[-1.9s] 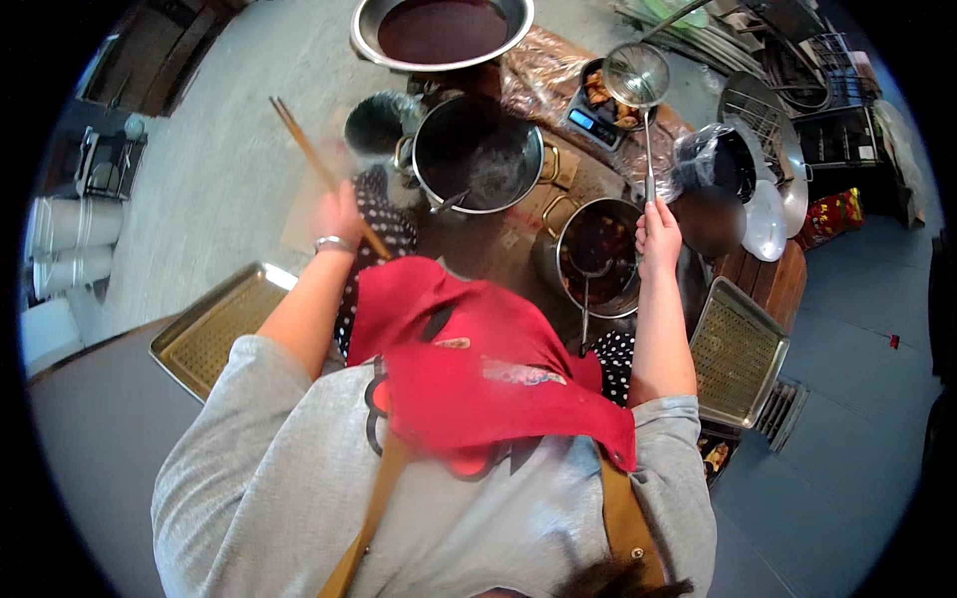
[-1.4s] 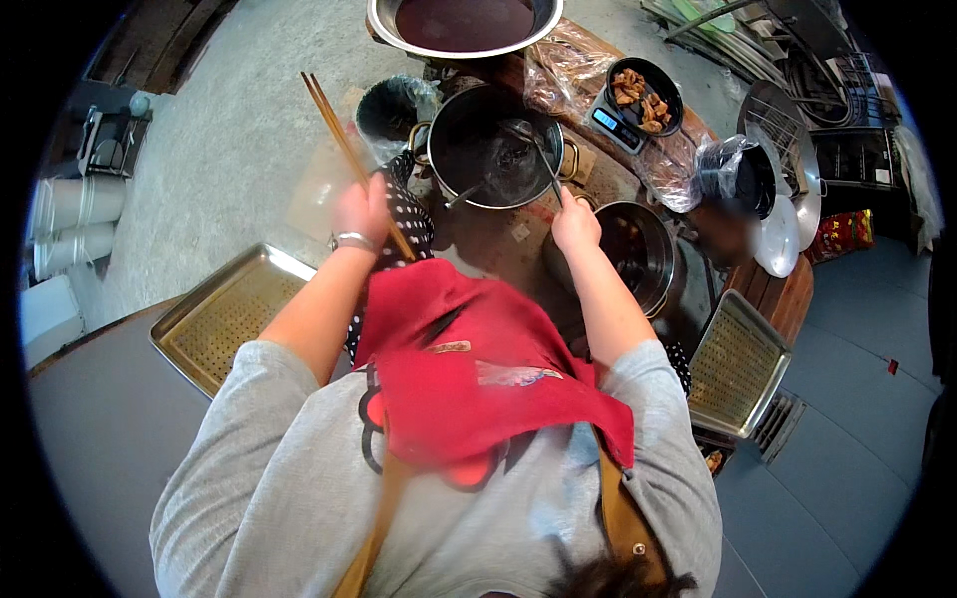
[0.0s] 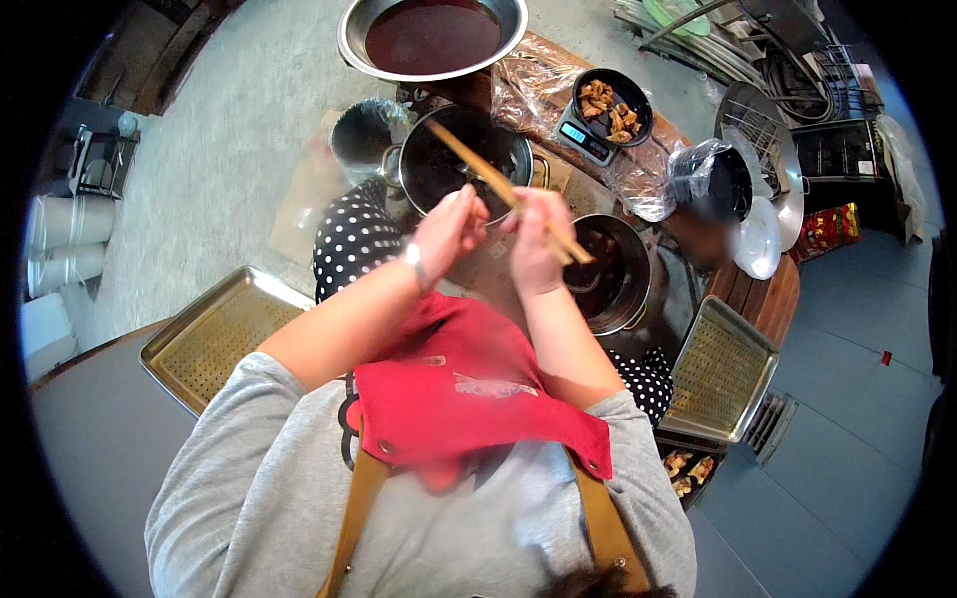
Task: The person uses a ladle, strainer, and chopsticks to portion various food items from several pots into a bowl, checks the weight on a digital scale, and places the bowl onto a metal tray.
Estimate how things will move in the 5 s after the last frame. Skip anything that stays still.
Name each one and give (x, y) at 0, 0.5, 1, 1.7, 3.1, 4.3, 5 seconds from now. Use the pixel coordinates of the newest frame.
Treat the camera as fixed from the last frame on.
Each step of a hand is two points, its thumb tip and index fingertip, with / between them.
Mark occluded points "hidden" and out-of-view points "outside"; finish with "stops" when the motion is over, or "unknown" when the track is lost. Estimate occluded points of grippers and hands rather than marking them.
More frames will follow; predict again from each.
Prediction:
long wooden chopsticks: (505, 190) (668, 157) (668, 142) (633, 175) (337, 204) (336, 196) (340, 190)
metal skimmer strainer: (579, 295) (579, 295) (579, 295) (579, 295) hidden (585, 296) (602, 306)
left hand: (461, 191)/(471, 211) (378, 216)/(371, 220) (376, 209)/(369, 214) (375, 210)/(369, 215) (343, 197)/(353, 215) (343, 184)/(354, 201) (344, 180)/(353, 198)
right hand: (539, 198)/(525, 189) (697, 164)/(687, 162) (697, 149)/(683, 148) (674, 192)/(655, 190) (581, 333)/(581, 331) (592, 337)/(594, 329) (611, 352)/(615, 342)

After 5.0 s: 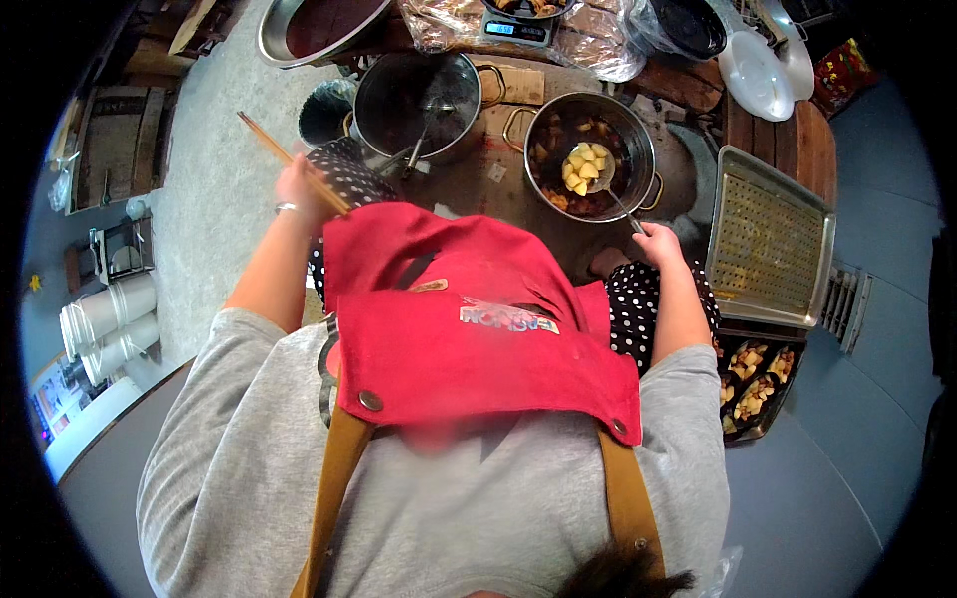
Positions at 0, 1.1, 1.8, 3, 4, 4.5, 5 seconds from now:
long wooden chopsticks: (295, 163) (305, 162) (313, 158) (312, 157) (314, 155) (315, 153) (309, 159)
metal skimmer strainer: (606, 188) (589, 170) (606, 149) (593, 179) (578, 10) outside (596, 120)
left hand: (296, 154)/(309, 165) (314, 157)/(328, 173) (324, 154)/(337, 173) (326, 158)/(330, 173) (329, 164)/(330, 177) stops
right hand: (635, 238)/(638, 228) (582, 242)/(582, 236) (587, 239)/(588, 231) (586, 246)/(588, 237) (602, 84)/(613, 67) (608, 77)/(626, 58) (601, 226)/(612, 202)

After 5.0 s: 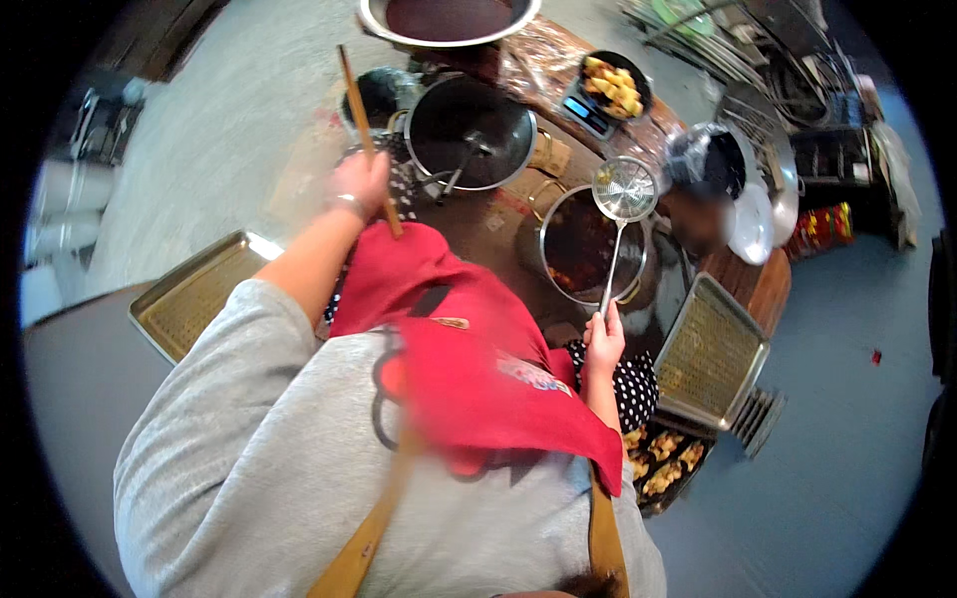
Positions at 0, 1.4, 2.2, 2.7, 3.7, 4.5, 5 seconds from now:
metal skimmer strainer: (621, 224) (602, 249) (586, 264) (609, 269) (637, 244) (571, 264) (560, 251)
steel ladle: (441, 175) (441, 175) (441, 175) (441, 175) (441, 175) (441, 175) (466, 157)
right hand: (596, 314)/(610, 297) (573, 326)/(590, 309) (587, 312)/(587, 305) (609, 333)/(609, 320) (607, 317)/(622, 305) (565, 299)/(574, 292) (439, 193)/(441, 177)

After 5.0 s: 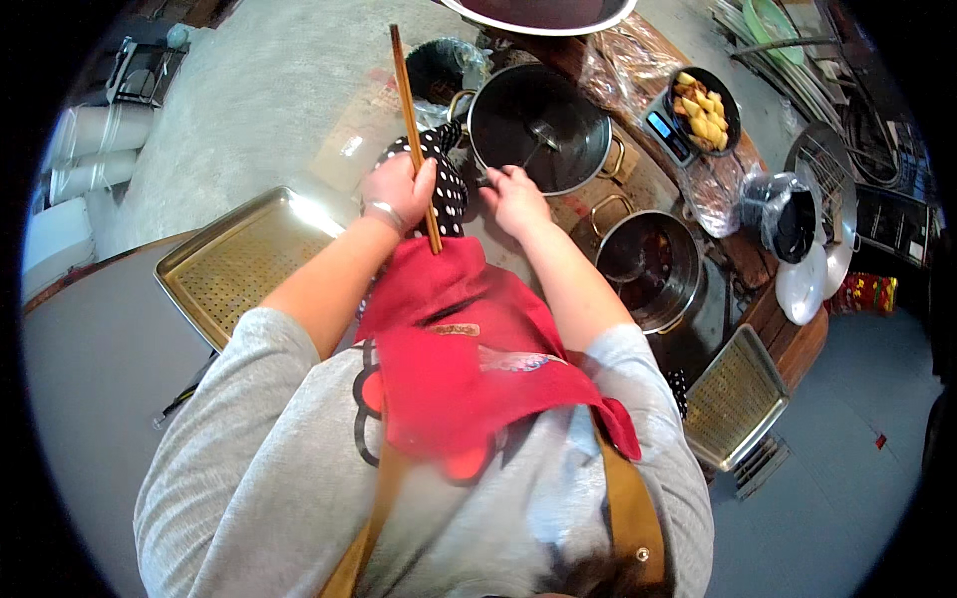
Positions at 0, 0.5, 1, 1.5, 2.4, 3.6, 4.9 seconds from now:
steel ladle: (530, 157) (555, 143) (558, 154) (547, 160) (634, 145) (558, 135) (714, 157)
right hand: (494, 195)/(498, 176) (570, 166)/(572, 164) (601, 208)/(601, 210) (577, 198)/(569, 201) (706, 244)/(691, 239) (601, 201)/(607, 191) (740, 250)/(733, 240)

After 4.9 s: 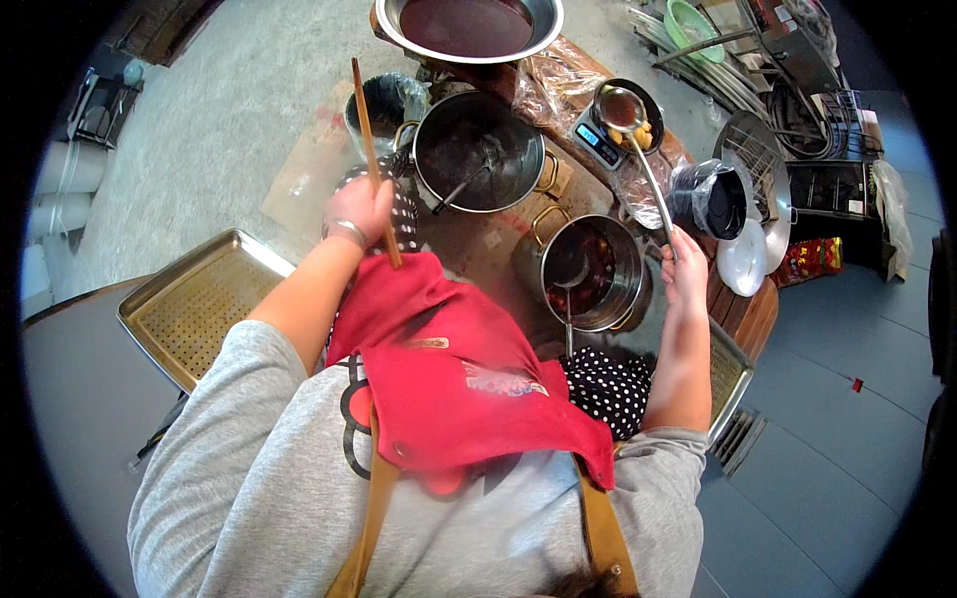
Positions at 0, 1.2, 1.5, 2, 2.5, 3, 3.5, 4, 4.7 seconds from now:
long wooden chopsticks: (374, 161) (370, 162) (367, 162) (361, 162) (359, 161) (350, 151) (358, 117) (340, 76) (322, 99)
steel ladle: (641, 154) (476, 162) (477, 179) (514, 170) stops
black plastic bowl: (630, 118) (630, 118) (630, 118) (627, 118) (614, 154) (687, 250) (671, 462) (626, 497) (623, 492)
left hand: (388, 183)/(377, 190) (386, 185)/(375, 192) (385, 185)/(375, 194) (383, 188)/(374, 192) (380, 183)/(371, 190) (373, 160)/(352, 168) (379, 124)/(359, 128) (367, 91)/(341, 93) (344, 96)/(331, 112)
right hand: (676, 231)/(668, 225) (498, 198)/(505, 197) (496, 198)/(500, 194) (619, 149)/(612, 156) (604, 190)/(606, 179) (667, 295)/(671, 271) (641, 479)/(652, 470) (604, 508)/(607, 504) (597, 517)/(594, 514)

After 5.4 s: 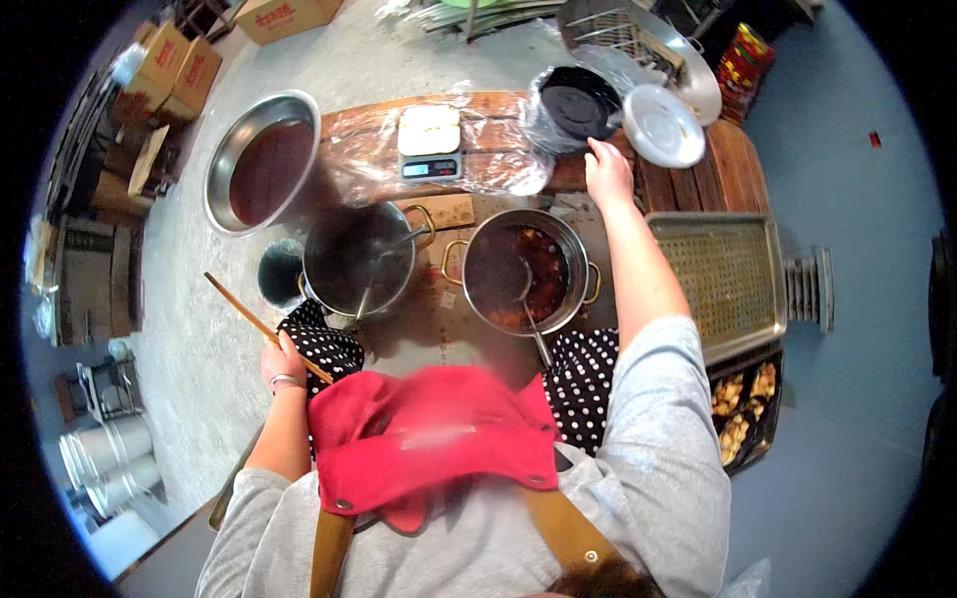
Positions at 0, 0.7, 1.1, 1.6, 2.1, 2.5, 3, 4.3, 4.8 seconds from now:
metal skimmer strainer: (371, 278) (371, 278) (371, 278) (371, 278) (371, 278) (367, 277) (395, 248) (382, 260) (399, 290)
steel ladle: (398, 242) (398, 242) (398, 242) (398, 242) (379, 259) (390, 273) stops
black plastic bowl: (579, 105) (586, 103) (501, 44) (430, 126) stops
right hand: (592, 157)/(595, 142) (594, 119)/(590, 114) (513, 92)/(502, 85) (397, 202)/(395, 191) (421, 254)/(427, 250) (366, 313)/(382, 286) (423, 254)/(431, 249) (442, 287)/(442, 276) (460, 338)/(461, 321)

